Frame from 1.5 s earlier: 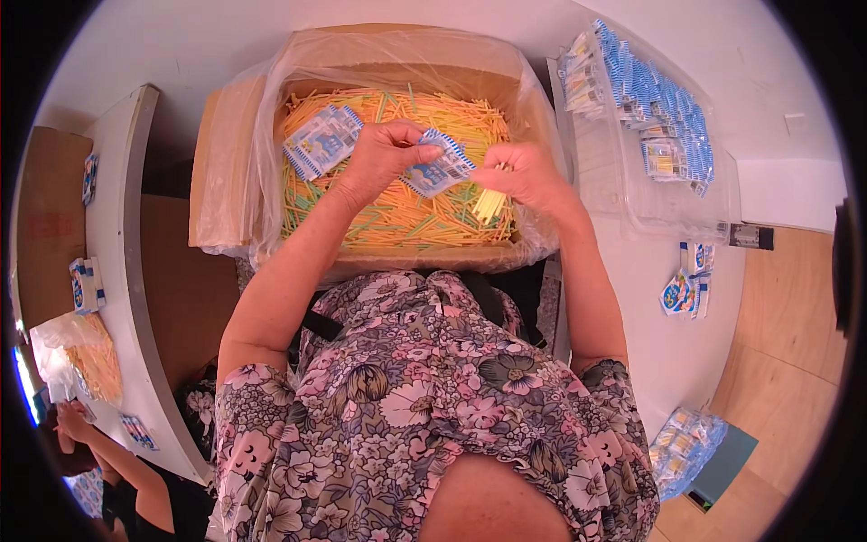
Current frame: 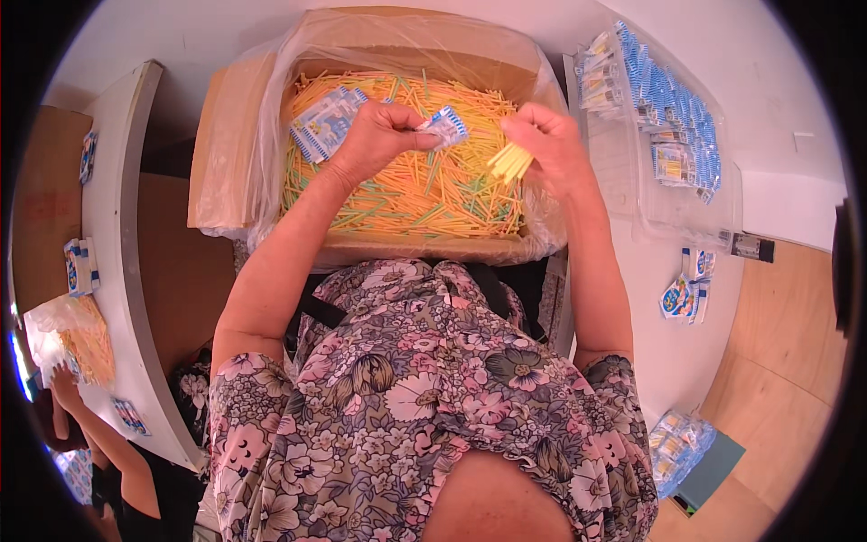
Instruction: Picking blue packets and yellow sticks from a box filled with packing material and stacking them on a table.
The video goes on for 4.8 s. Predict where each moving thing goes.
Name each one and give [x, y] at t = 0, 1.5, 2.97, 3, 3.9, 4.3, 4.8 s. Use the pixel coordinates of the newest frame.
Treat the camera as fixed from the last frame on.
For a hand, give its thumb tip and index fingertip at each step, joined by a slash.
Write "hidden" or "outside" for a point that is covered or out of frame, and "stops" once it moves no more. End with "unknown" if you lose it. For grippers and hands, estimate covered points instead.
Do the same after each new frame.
blue and white packet: [443, 130] [680, 295] stops
blue and white packet: [327, 125] [393, 128] [415, 124] [419, 129] [463, 171] [443, 153] [461, 149]
bunch of yellow sticks: hidden hidden hidden hidden [460, 135] [432, 119] [451, 115]
left hand: [433, 141]/[433, 136] [349, 129]/[344, 91] [409, 127]/[412, 134] [413, 132]/[417, 137] [448, 166]/[447, 161] [429, 149]/[420, 151] [444, 150]/[446, 148]
right hand: [497, 128]/[504, 142] [692, 304]/[697, 297] [498, 130]/[501, 127] [499, 126]/[503, 124] [488, 123]/[481, 115] [500, 138]/[495, 135] [471, 117]/[476, 109]

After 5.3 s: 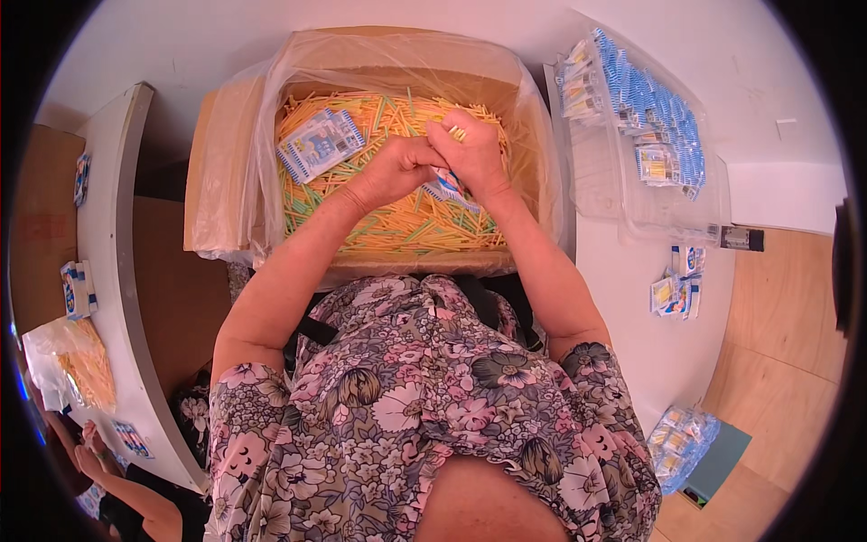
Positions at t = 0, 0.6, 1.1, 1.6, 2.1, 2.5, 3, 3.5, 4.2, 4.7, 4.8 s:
blue and white packet: [448, 187] [422, 124] [431, 152] [466, 196] [458, 156] [462, 168] [473, 173] [665, 290] stops
blue and white packet: [321, 145] [321, 145] [321, 145] [321, 145] [321, 145] [321, 145] [321, 145] [317, 138] [339, 139] [354, 137] [363, 126]
bunch of yellow sticks: [454, 135] [451, 226] [495, 167] [478, 146] [520, 154] [494, 147] hidden hidden hidden hidden hidden
left hand: [441, 173]/[449, 169] [416, 126]/[425, 124] [424, 151]/[430, 153] [454, 191]/[457, 187] [440, 161]/[446, 157] [445, 172]/[457, 165] [444, 168]/[449, 163] [308, 152]/[310, 113] [317, 130]/[316, 122] [353, 126]/[353, 121] [354, 127]/[353, 123]
right hand: [430, 130]/[442, 132] [433, 220]/[446, 217] [486, 132]/[492, 148] [453, 145]/[472, 155] [512, 122]/[520, 132] [480, 124]/[493, 135] [482, 179]/[495, 162] [668, 291]/[677, 285] [479, 168]/[476, 165] [474, 171]/[467, 163] [482, 175]/[471, 167]

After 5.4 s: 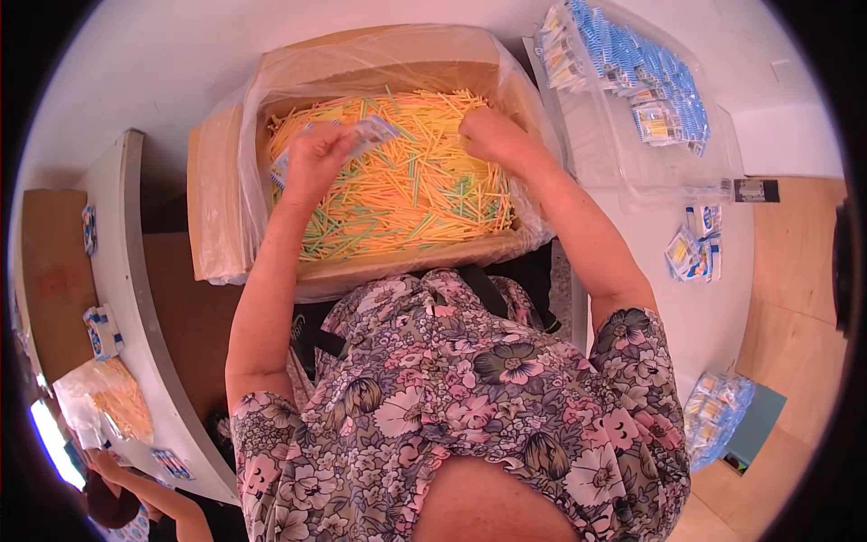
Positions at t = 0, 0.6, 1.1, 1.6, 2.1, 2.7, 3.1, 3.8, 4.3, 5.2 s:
blue and white packet: [368, 134] [472, 198] [471, 202] [459, 185] [446, 152] [447, 142] [446, 149] [668, 253] [681, 254] [681, 254]
blue and white packet: [286, 165] [286, 165] [286, 165] [286, 165] [286, 165] [286, 165] [286, 165] [329, 157] [320, 148] [347, 136]
bunch of yellow sticks: hidden [457, 136] [459, 148] [445, 140] [491, 115] [496, 136] hidden hidden hidden hidden
left hand: [350, 141]/[350, 136] [466, 187]/[468, 185] [464, 187]/[459, 186] [449, 173]/[450, 170] [436, 151]/[440, 145] [431, 145]/[436, 134] [436, 145]/[445, 141] [345, 137]/[347, 127] [307, 155]/[298, 133] [334, 135]/[332, 130]
right hand: [474, 140]/[473, 140] [458, 146]/[452, 133] [454, 122]/[462, 126] [460, 128]/[475, 128] [462, 123]/[472, 124] [491, 98]/[501, 114] [445, 107]/[464, 111] [666, 256]/[675, 244] [628, 247]/[636, 239] [456, 118]/[461, 115]

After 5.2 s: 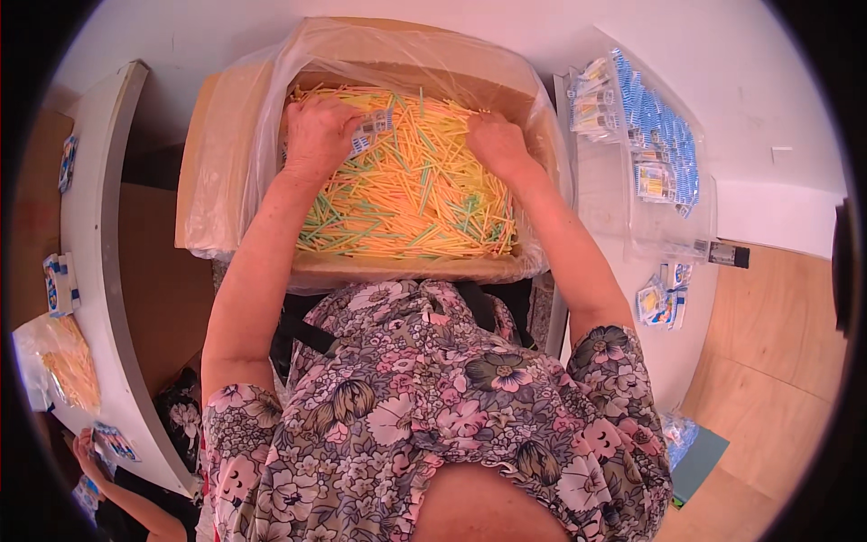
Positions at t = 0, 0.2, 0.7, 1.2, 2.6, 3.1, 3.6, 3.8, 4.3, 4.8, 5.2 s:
blue and white packet: [370, 129] [368, 129] [372, 128] [371, 126] [422, 151] [454, 156] [465, 155] [461, 150] [491, 171] [645, 298] [652, 299]
bunch of yellow sticks: hidden hidden [453, 125] [483, 106] [503, 138] [547, 162] [512, 134] [511, 126] hidden hidden hidden
left hand: [355, 123]/[354, 118] [353, 124]/[353, 120] [353, 124]/[354, 119] [354, 122]/[353, 116] [413, 141]/[418, 148] [446, 153]/[449, 157] [450, 157]/[452, 153] [452, 154]/[455, 151] [450, 151]/[453, 150] [300, 142]/[302, 109] [317, 137]/[314, 117]
right hand: [472, 135]/[477, 133] [474, 126]/[484, 122] [451, 105]/[440, 111] [465, 102]/[466, 105] [506, 104]/[501, 125] [547, 129]/[538, 149] [499, 107]/[501, 132] [484, 107]/[480, 126] [518, 186]/[525, 169] [663, 302]/[673, 301] [529, 196]/[533, 192]

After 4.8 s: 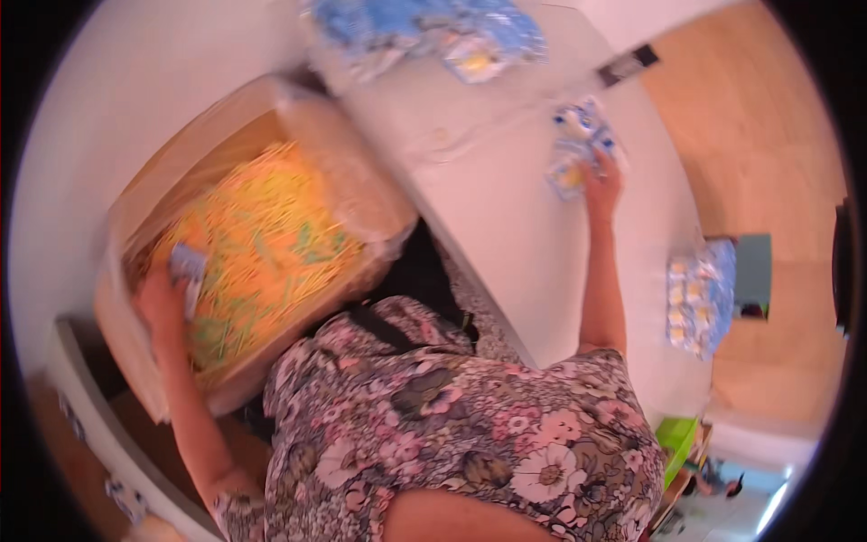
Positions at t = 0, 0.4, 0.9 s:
left hand: [179, 285]/[162, 262] [184, 273]/[171, 262] [183, 261]/[174, 252]
right hand: [590, 162]/[600, 153] [325, 196]/[324, 189] [253, 225]/[257, 198]

